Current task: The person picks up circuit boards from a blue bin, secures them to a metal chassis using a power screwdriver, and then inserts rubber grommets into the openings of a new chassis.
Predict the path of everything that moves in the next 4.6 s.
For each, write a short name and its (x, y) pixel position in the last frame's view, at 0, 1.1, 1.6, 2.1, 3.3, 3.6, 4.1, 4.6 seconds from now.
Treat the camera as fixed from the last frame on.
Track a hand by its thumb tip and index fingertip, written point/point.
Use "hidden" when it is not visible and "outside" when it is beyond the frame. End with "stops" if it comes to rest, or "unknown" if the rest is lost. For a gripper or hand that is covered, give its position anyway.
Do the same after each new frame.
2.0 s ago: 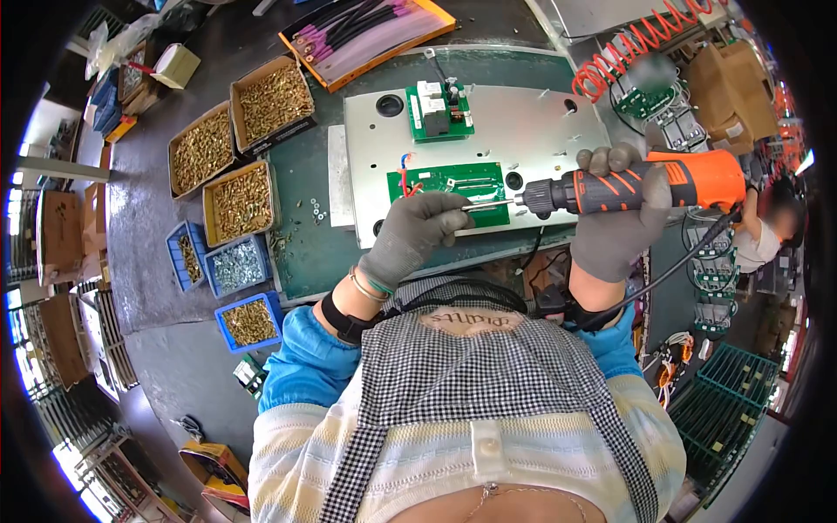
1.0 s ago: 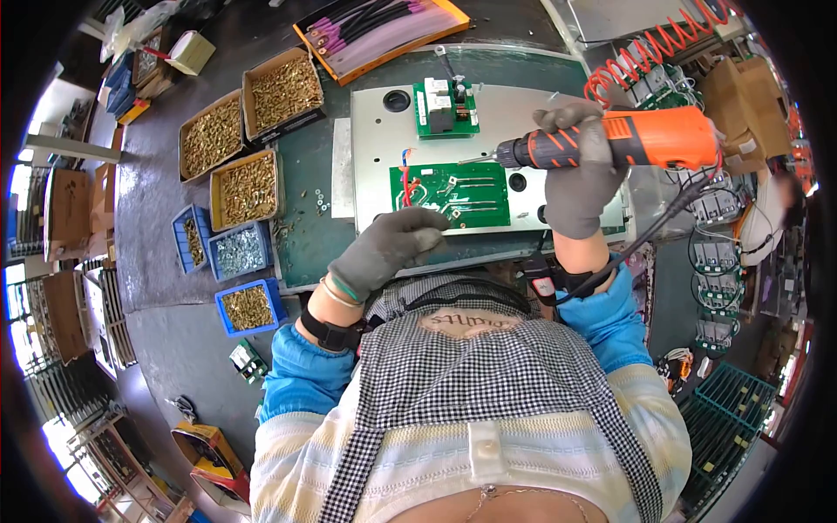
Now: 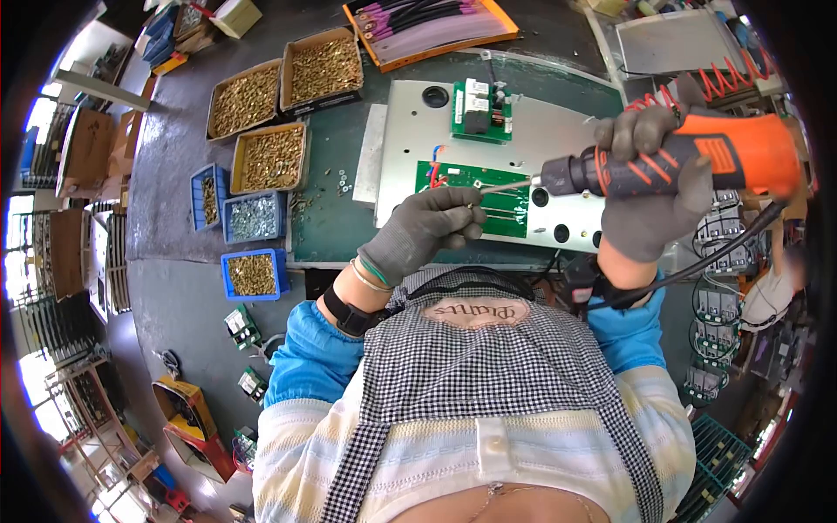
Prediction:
orange and black power screwdriver: (670, 165) (661, 191) (642, 170) (527, 99) (574, 103) (599, 160) (615, 208) (638, 257)
left hand: (465, 210)/(477, 201) (484, 220)/(486, 210) (460, 232)/(461, 221) (378, 232)/(392, 219) (396, 217)/(397, 204) (418, 226)/(417, 207) (439, 236)/(439, 222) (465, 248)/(465, 232)
right hand: (698, 162)/(647, 131) (681, 182)/(651, 144) (643, 154)/(648, 107) (483, 94)/(510, 49) (583, 110)/(527, 89) (614, 154)/(572, 104) (635, 204)/(611, 157) (645, 250)/(626, 209)

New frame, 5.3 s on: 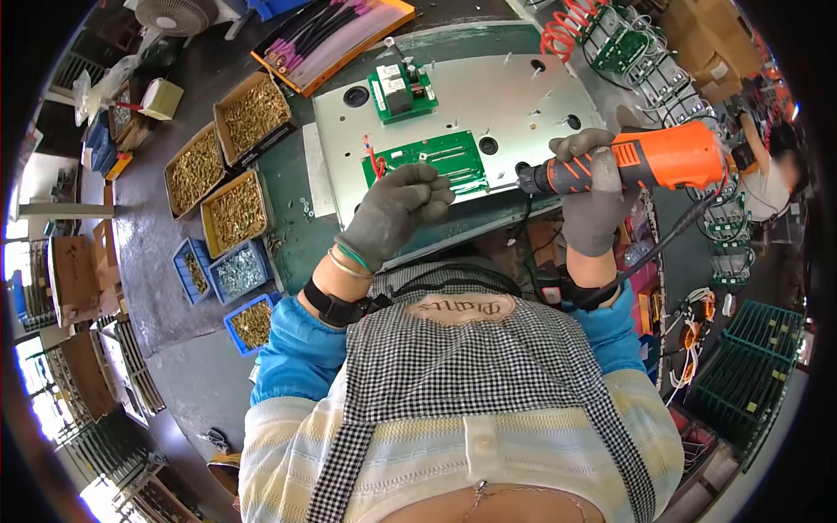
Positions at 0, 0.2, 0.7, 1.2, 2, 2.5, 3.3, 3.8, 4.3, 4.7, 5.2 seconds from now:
orange and black power screwdriver: (624, 163) (623, 157) (601, 163) (573, 107) (609, 53) outside outside outside outside outside outside
left hand: (428, 187)/(438, 171) (424, 170)/(436, 167) (419, 154)/(430, 146) (426, 162)/(436, 155) (433, 121)/(455, 137) (373, 124)/(346, 71) (391, 117)/(382, 66) (375, 108)/(356, 67) (389, 73)/(389, 46) (378, 74)/(391, 80) (380, 105)/(373, 97)
right hand: (598, 150)/(592, 138) (595, 146)/(610, 109) (537, 174)/(549, 96) (537, 147)/(517, 86) (627, 36)/(601, 2) outside outside outside outside outside outside

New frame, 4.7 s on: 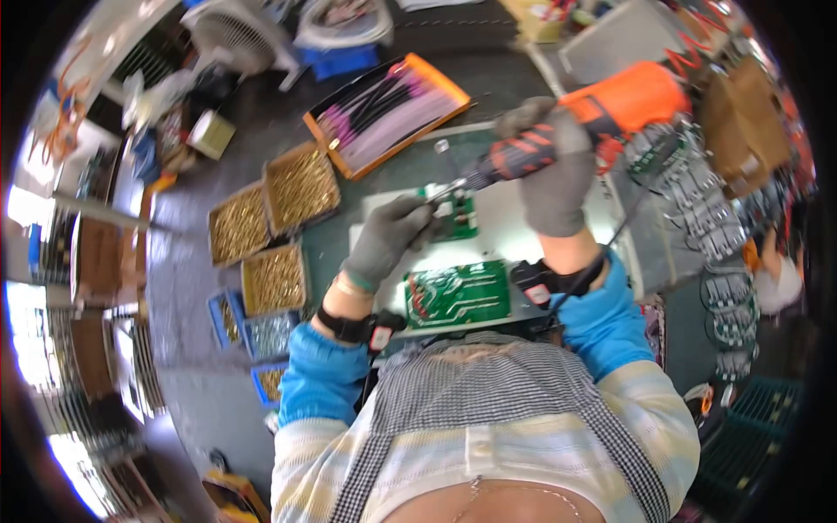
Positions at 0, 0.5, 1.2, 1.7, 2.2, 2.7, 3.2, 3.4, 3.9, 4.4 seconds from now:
orange and black power screwdriver: (582, 124) (542, 148) (513, 157) (433, 177) (439, 179) (538, 139) (510, 144) (501, 143) (509, 127) (483, 115)
left hand: (430, 212)/(441, 215) (427, 240)/(422, 227) (414, 258)/(406, 230) (335, 255)/(336, 232) (286, 384)/(274, 383) (275, 349)/(275, 342) (367, 223)/(386, 227) (366, 223)/(384, 227) (377, 219)/(389, 214) (377, 227)/(391, 216)
right hand: (560, 117)/(532, 118) (544, 139)/(522, 90) (483, 154)/(491, 113) (400, 214)/(392, 154) (423, 211)/(378, 141) (544, 117)/(519, 75) (522, 123)/(500, 74) (509, 122)/(483, 110) (487, 110)/(485, 101) (440, 124)/(465, 83)

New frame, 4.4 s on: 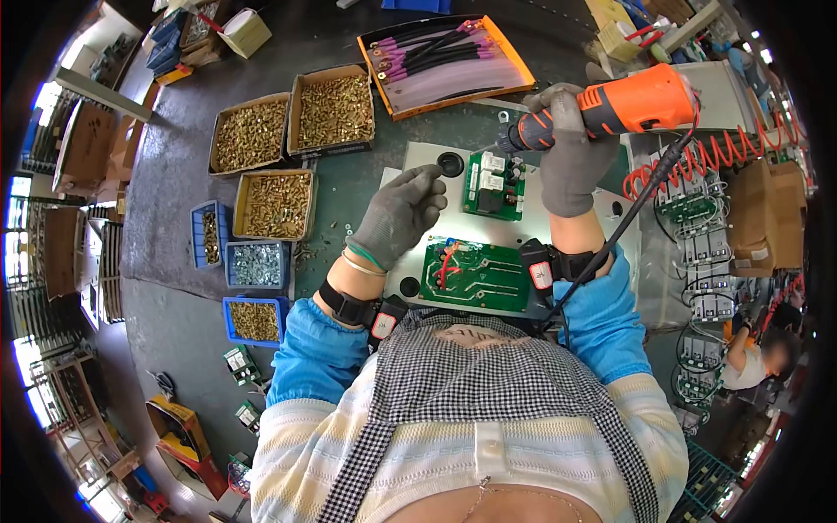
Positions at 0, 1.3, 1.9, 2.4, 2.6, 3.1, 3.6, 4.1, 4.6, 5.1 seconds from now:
orange and black power screwdriver: (599, 111) (622, 90) (610, 140) (654, 183) (647, 184) (614, 152) (720, 236) (640, 340) (644, 334) (646, 328)
left hand: (423, 178)/(438, 170) (422, 164)/(435, 167) (420, 171)/(437, 183) (364, 232)/(376, 211) (350, 250)/(361, 227) (284, 328)/(280, 309) (265, 340)/(261, 332) (416, 355)/(423, 342) (519, 354)/(527, 338) (517, 333)/(523, 319)
right hand: (557, 98)/(588, 71) (585, 83)/(557, 24) (599, 121)/(602, 80) (637, 174)/(628, 169) (620, 175)/(633, 151) (577, 155)/(569, 146) (666, 266)/(674, 202) (655, 341)/(653, 322) (654, 247)/(654, 231) (669, 282)/(671, 261)

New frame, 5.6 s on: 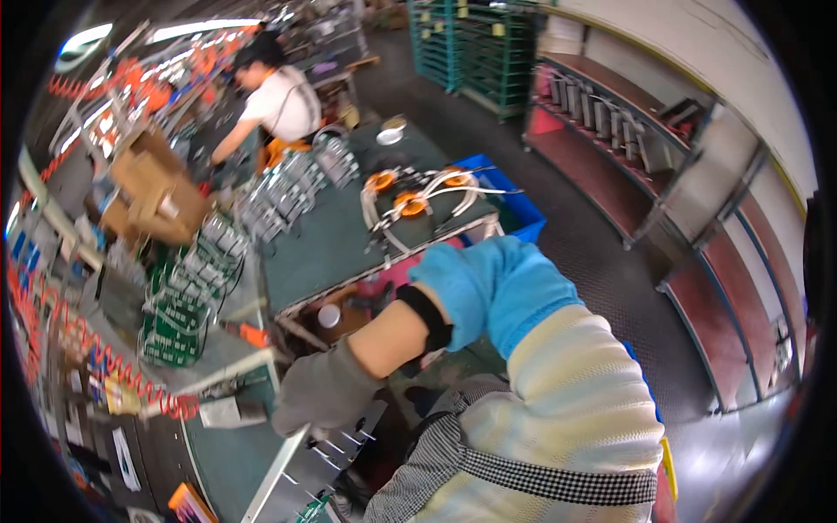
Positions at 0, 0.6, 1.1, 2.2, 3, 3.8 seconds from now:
metal chassis with green circuit boards: (320, 464) (509, 277) (605, 199) (654, 91) hidden hidden
left hand: (323, 435)/(320, 423) (535, 304)/(532, 298) (611, 206)/(611, 208) (542, 200)/(538, 203) unknown
right hand: (324, 438)/(303, 427) (653, 273)/(625, 255) (686, 201)/(675, 197) (662, 85)/(661, 84) unknown

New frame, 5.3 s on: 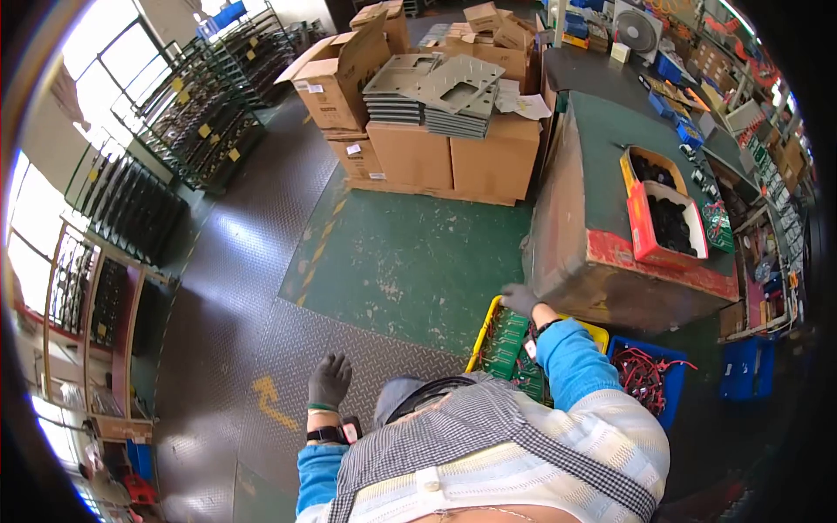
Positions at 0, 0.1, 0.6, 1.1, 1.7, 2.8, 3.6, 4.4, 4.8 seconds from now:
left hand: (326, 359)/(336, 351) (327, 317)/(338, 312) (403, 139)/(404, 139) (430, 83)/(437, 89) (447, 93)/(453, 105) (460, 89)/(463, 102) (445, 100)/(447, 111) (444, 82)/(444, 94) (454, 45)/(452, 45)
right hand: (500, 299)/(502, 294) (477, 269)/(477, 263) (480, 167)/(477, 166) (506, 80)/(504, 80) (500, 69)/(500, 73) (485, 53)/(487, 58) (472, 63)/(477, 65) (491, 53)/(494, 49) (503, 122)/(503, 130)

